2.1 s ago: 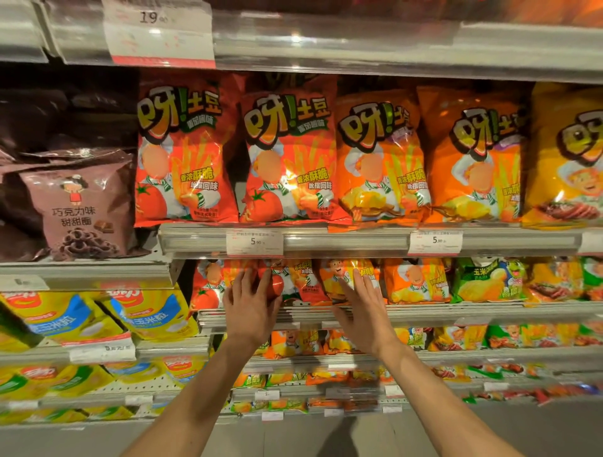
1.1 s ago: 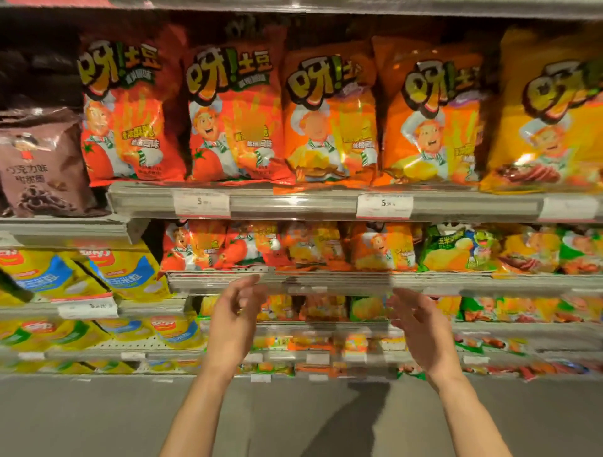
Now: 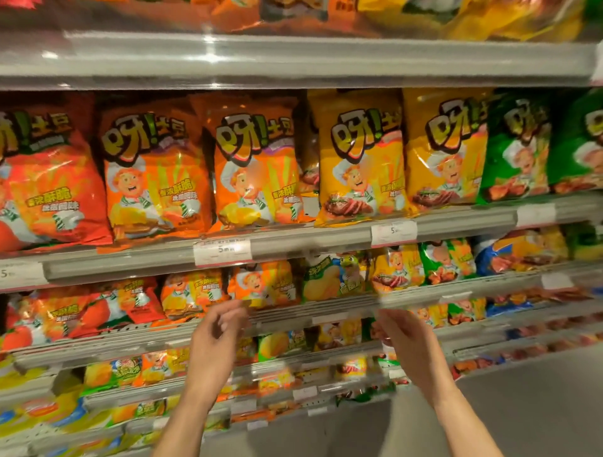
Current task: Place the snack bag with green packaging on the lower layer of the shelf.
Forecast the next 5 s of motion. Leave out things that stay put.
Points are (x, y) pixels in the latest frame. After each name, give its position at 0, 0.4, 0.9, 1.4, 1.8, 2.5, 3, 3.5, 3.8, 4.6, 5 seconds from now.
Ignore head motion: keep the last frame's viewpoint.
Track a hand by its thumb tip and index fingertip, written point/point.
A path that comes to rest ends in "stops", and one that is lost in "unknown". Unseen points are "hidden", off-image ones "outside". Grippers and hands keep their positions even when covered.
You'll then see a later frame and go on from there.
green and white corn snack bag: (334, 276) (334, 276) (334, 276) (337, 274) (347, 293) (386, 313) (475, 331) (574, 310) outside outside outside
left hand: (240, 311)/(243, 303) (303, 289)/(305, 282) (322, 273)/(302, 268) (320, 262)/(309, 267) (332, 291)/(321, 291) (339, 318)/(340, 313) (385, 325)/(386, 319) (502, 302)/(497, 299) (561, 286)/(551, 285) (549, 258)/(553, 259) (560, 247)/(555, 242)
right hand: (380, 318)/(375, 324) (388, 285)/(385, 289) (357, 276)/(353, 270) (354, 270)/(354, 271) (357, 283)/(353, 270) (401, 324)/(396, 310) (493, 347)/(483, 331) outside/(584, 310) outside outside outside

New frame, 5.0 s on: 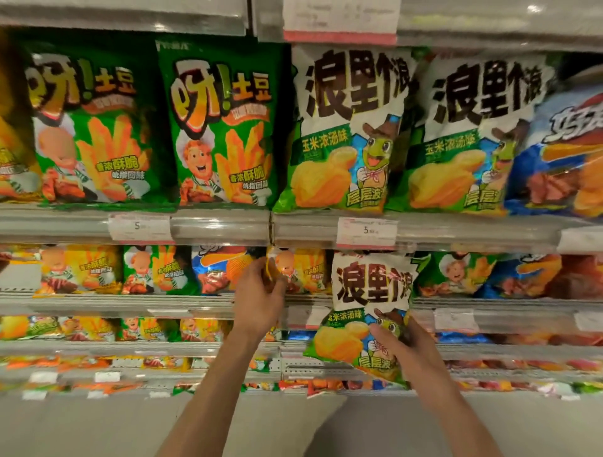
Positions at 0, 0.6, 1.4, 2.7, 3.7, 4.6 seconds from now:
green and white corn snack bag: (366, 314) (361, 315) (362, 318) (290, 290) (299, 264) (295, 269)
yellow-orange potato stick bag: (300, 270) (301, 269) (283, 284) (202, 294) (218, 292) (215, 293)
left hand: (282, 275)/(280, 267) (297, 267)/(277, 265) (277, 283)/(266, 270) (192, 311)/(183, 281) (205, 306)/(196, 275) (204, 308)/(199, 286)
right hand: (370, 328)/(376, 312) (368, 329)/(375, 312) (369, 333)/(375, 314) (301, 285)/(306, 282) (303, 268)/(327, 251) (303, 297)/(314, 263)

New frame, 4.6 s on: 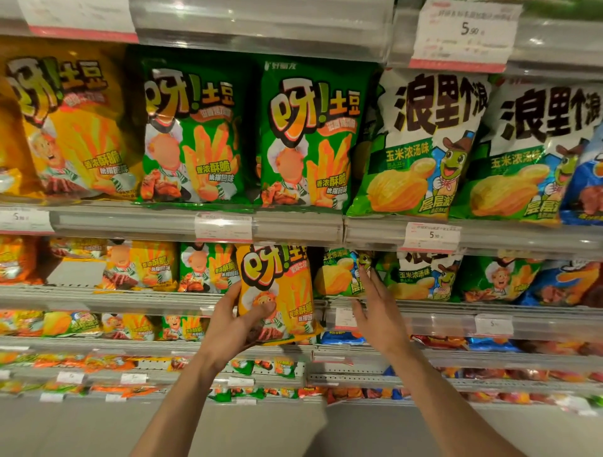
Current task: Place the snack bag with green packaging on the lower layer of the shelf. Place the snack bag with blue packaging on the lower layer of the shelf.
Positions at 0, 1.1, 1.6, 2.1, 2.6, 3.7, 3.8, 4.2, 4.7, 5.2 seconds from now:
yellow-orange potato stick bag: (277, 292) (184, 307) (85, 299) (45, 285) (68, 267) (83, 263) (90, 262) (81, 262) stops
left hand: (272, 306)/(265, 285) (170, 337)/(169, 319) (47, 327)/(46, 306) outside/(11, 269) (19, 254)/(16, 237) (43, 266)/(39, 241) (48, 266)/(43, 243) (23, 271)/(17, 247) (50, 299)/(57, 291) (171, 284)/(175, 275)
right hand: (353, 300)/(362, 268) (298, 327)/(294, 319) (193, 324)/(187, 317) (112, 279)/(153, 258) (114, 278)/(151, 247) (110, 281)/(147, 251) (111, 280)/(147, 250) (119, 282)/(148, 253) (201, 304)/(199, 299) (298, 284)/(304, 280)

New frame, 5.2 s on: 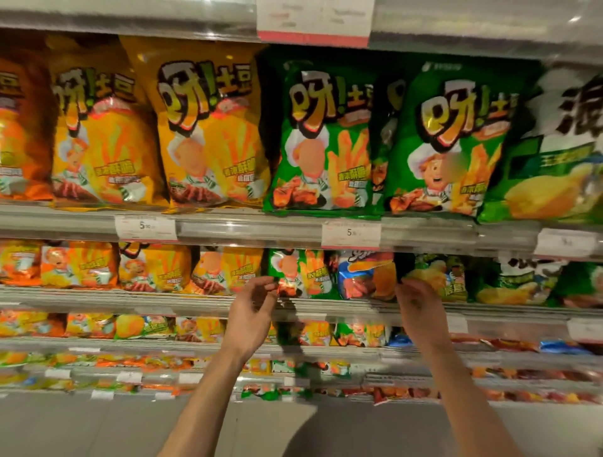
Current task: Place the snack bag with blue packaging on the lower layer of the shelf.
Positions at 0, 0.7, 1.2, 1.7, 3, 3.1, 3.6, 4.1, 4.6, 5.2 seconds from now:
blue potato chip bag: (367, 274) (371, 275) (364, 307) (384, 351) outside outside outside outside outside outside
green potato stick bag: (582, 285) (582, 285) (582, 285) (582, 285) (582, 285) (582, 285) (582, 285) (582, 285) outside outside
left hand: (273, 290)/(275, 281) (283, 291)/(287, 280) (330, 300)/(328, 294) (348, 340)/(349, 334) (567, 336)/(572, 329) (581, 333)/(584, 324) outside outside/(579, 268) outside/(588, 281) outside/(596, 271)
right hand: (395, 288)/(398, 285) (393, 261)/(395, 270) (384, 319)/(398, 333) (400, 360)/(390, 335) outside outside outside outside outside outside

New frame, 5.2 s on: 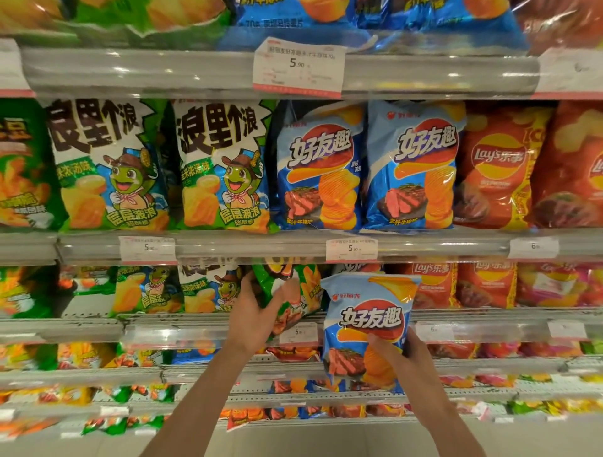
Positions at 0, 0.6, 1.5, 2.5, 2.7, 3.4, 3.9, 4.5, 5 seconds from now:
blue potato chip bag: (367, 330) (337, 329) (285, 287) stops
green potato stick bag: (287, 294) (241, 322) (206, 322) (207, 322) (199, 323) (158, 336) (108, 334) (49, 307) (50, 297)
left hand: (284, 286)/(263, 275) (223, 329)/(224, 315) (180, 329)/(186, 315) (185, 328)/(186, 318) (174, 334)/(182, 316) (128, 353)/(140, 333) (65, 351)/(89, 330) outside/(1, 296) outside/(13, 301)
right hand: (370, 337)/(376, 321) (338, 333)/(345, 319) (282, 284)/(302, 272) (292, 298)/(297, 297) (296, 310)/(299, 302) (211, 344)/(213, 342) (129, 339)/(135, 347) (62, 295)/(79, 308) (80, 272)/(77, 295)

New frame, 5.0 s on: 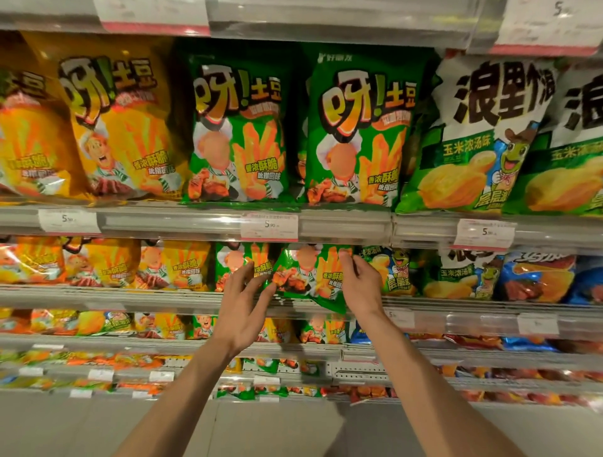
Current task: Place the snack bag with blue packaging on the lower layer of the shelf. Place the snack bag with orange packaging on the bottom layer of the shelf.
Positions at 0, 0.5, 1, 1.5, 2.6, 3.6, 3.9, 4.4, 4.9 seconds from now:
left hand: (270, 285)/(269, 277) (274, 286)/(268, 275) (270, 301)/(268, 279) (275, 310)/(275, 276) (402, 352)/(400, 340) (445, 362)/(449, 353) (435, 348)/(437, 341) (421, 337)/(419, 329) (400, 327)/(387, 313)
right hand: (343, 252)/(344, 275) (321, 278)/(336, 262) (327, 289)/(351, 256) (324, 304)/(336, 266) (518, 368)/(509, 361) (534, 372)/(531, 365) (498, 347)/(495, 344) (477, 331)/(476, 325) (476, 333)/(476, 326)

